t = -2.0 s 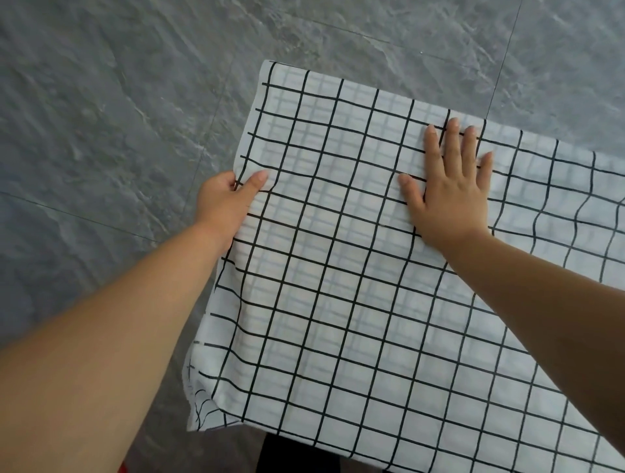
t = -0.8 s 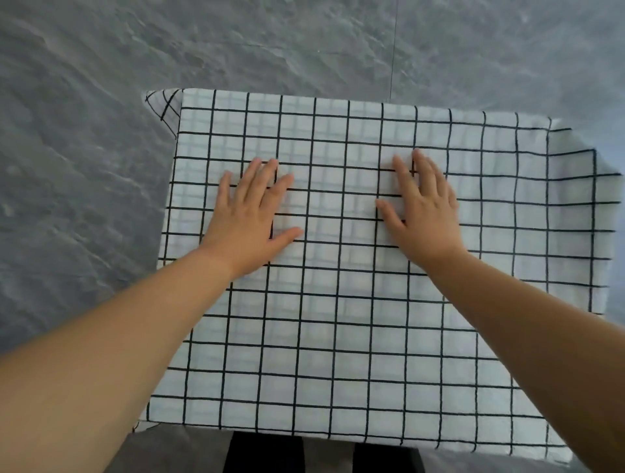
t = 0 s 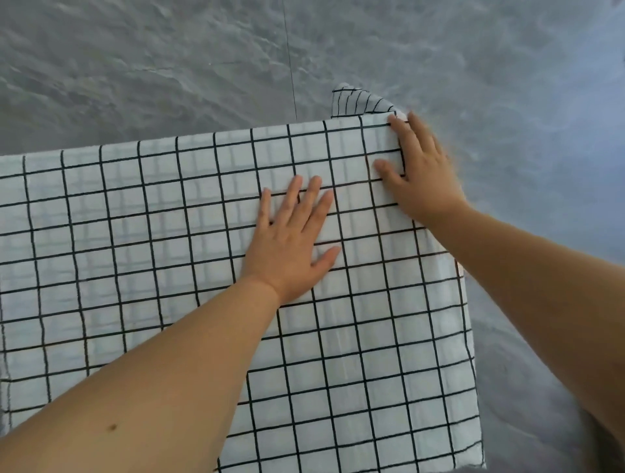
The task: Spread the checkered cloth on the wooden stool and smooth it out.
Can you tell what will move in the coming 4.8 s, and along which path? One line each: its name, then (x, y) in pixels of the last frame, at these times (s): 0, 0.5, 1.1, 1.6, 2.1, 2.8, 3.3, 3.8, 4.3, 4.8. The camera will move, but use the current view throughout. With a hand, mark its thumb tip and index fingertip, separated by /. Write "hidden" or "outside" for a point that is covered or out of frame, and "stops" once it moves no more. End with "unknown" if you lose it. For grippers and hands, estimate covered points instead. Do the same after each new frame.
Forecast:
white checkered cloth: (234, 302) (247, 301) (236, 298) (237, 300) (241, 305) (232, 324) (254, 340) (280, 338) (302, 331) (259, 312)
left hand: (337, 241)/(325, 187) (336, 241)/(325, 190) (335, 242)/(323, 191) (335, 242)/(325, 189) (339, 252)/(323, 206) (328, 402)/(341, 359) (333, 405)/(346, 358) (337, 416)/(344, 357) (357, 397)/(357, 353) (368, 304)/(360, 253)
right hand: (377, 159)/(393, 115) (371, 127)/(374, 114) (409, 108)/(388, 134) (416, 136)/(400, 144) (383, 311)/(390, 277) (426, 385)/(444, 348) (466, 420)/(445, 404) (479, 421)/(472, 424) (498, 399)/(509, 368) (441, 310)/(420, 294)

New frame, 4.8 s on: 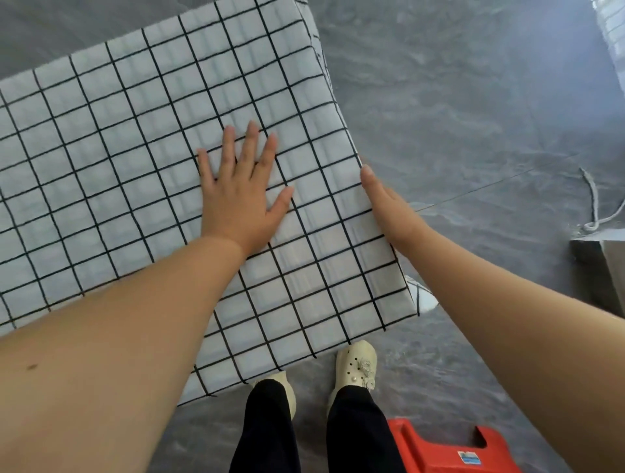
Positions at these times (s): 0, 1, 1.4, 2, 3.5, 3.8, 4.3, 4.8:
white checkered cloth: (176, 210) (172, 234) (172, 235) (162, 207) (106, 251) (93, 261) (69, 278) (63, 292)
left hand: (288, 184)/(268, 134) (288, 190)/(271, 142) (287, 189)/(271, 142) (275, 190)/(263, 133) (44, 456)/(1, 418) (18, 463)/outside (22, 453)/(10, 432) outside/(19, 460)
right hand: (361, 170)/(351, 174) (293, 26)/outside (292, 23)/outside (316, 236)/(304, 217) (95, 444)/(59, 413) (88, 444)/(53, 408) (39, 459)/(13, 440) (45, 456)/(13, 438)

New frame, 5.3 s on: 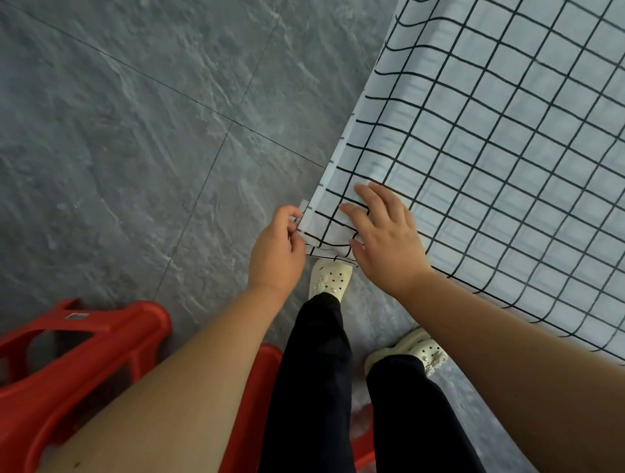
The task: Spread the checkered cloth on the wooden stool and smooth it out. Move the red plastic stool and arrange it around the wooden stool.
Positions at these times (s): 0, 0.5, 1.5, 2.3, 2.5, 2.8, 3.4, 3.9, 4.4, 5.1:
white checkered cloth: (503, 151) (497, 150) (502, 154) (559, 141) (583, 170) stops
plain red plastic stool: (369, 463) (369, 463) (369, 463) (369, 463) (369, 463) (369, 463) (369, 463) (369, 463) outside outside
left hand: (296, 231)/(298, 213) (295, 224)/(292, 210) (281, 231)/(277, 203) (350, 234)/(349, 173) (401, 208)/(397, 123) unknown
right hand: (357, 238)/(350, 205) (356, 238)/(350, 205) (356, 242)/(350, 202) (398, 211)/(397, 175) (498, 183)/(520, 130) unknown

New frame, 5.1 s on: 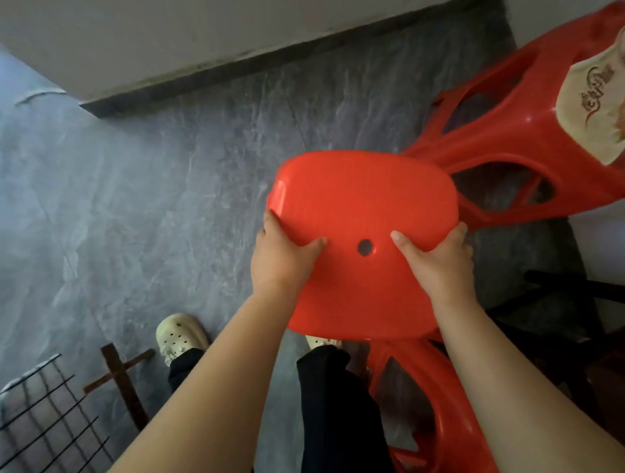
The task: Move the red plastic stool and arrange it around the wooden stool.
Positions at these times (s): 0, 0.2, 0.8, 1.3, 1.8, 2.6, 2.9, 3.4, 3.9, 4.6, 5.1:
plain red plastic stool: (364, 246) (285, 228) outside outside outside stops
red stool with floral seat: (571, 117) (571, 117) (571, 117) (571, 117) (571, 117) (571, 117) (588, 116) (550, 141) (486, 150) (251, 285) (238, 384)
left hand: (325, 235)/(274, 209) (188, 232)/(135, 208) outside outside outside (574, 87)/(565, 31) (605, 95)/(581, 53) (558, 116)/(534, 72) (498, 145)/(466, 110) (203, 396)/(175, 355) outside
right hand: (395, 231)/(464, 220) (266, 213)/(351, 186) outside outside outside (592, 111)/outside (586, 125)/(622, 109) (600, 140)/outside (534, 154)/(598, 168) (289, 338)/(334, 290) (279, 470)/(309, 414)

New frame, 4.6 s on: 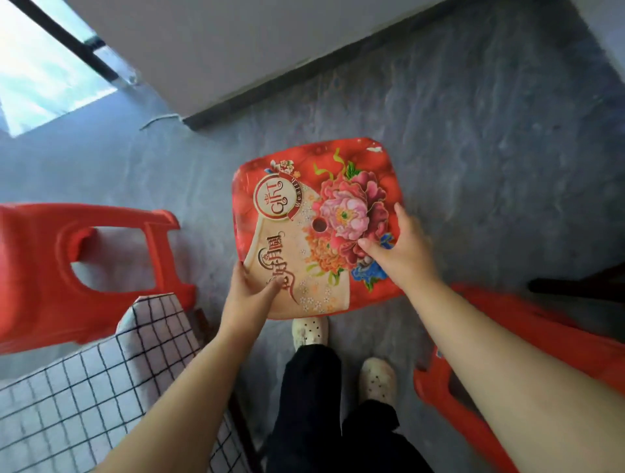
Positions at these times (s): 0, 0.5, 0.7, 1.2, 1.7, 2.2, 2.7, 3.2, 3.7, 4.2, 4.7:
red stool with floral seat: (318, 228) (309, 332) (301, 361) (295, 375) (270, 366) stops
plain red plastic stool: (537, 361) (537, 361) (537, 361) (537, 361) (587, 389) (559, 378) (567, 381) (604, 445) hidden hidden hidden
left hand: (288, 277)/(262, 259) (274, 426)/(244, 390) (266, 471)/(246, 435) outside/(246, 462) outside/(583, 437) outside/(607, 423) outside/(594, 421) outside unknown
right hand: (358, 240)/(397, 202) (356, 371)/(382, 320) (348, 403)/(372, 352) (388, 451)/(409, 402) outside outside outside outside unknown

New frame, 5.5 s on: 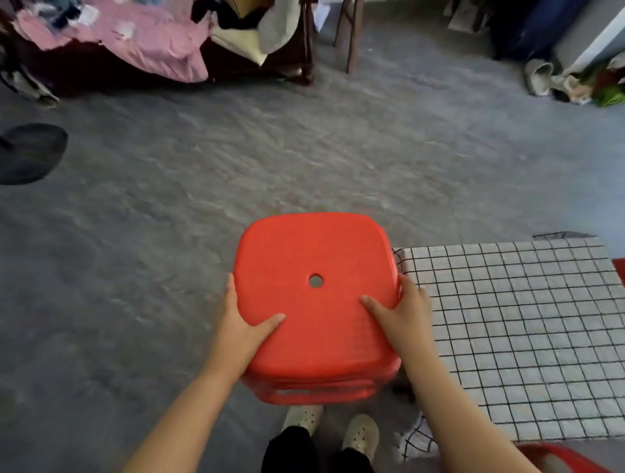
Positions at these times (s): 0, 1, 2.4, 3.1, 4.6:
plain red plastic stool: (315, 291) (308, 346) (340, 327) stops
left hand: (289, 315)/(232, 270) (292, 352)/(256, 317) outside outside unknown
right hand: (357, 297)/(392, 277) (340, 349)/(366, 328) outside outside unknown

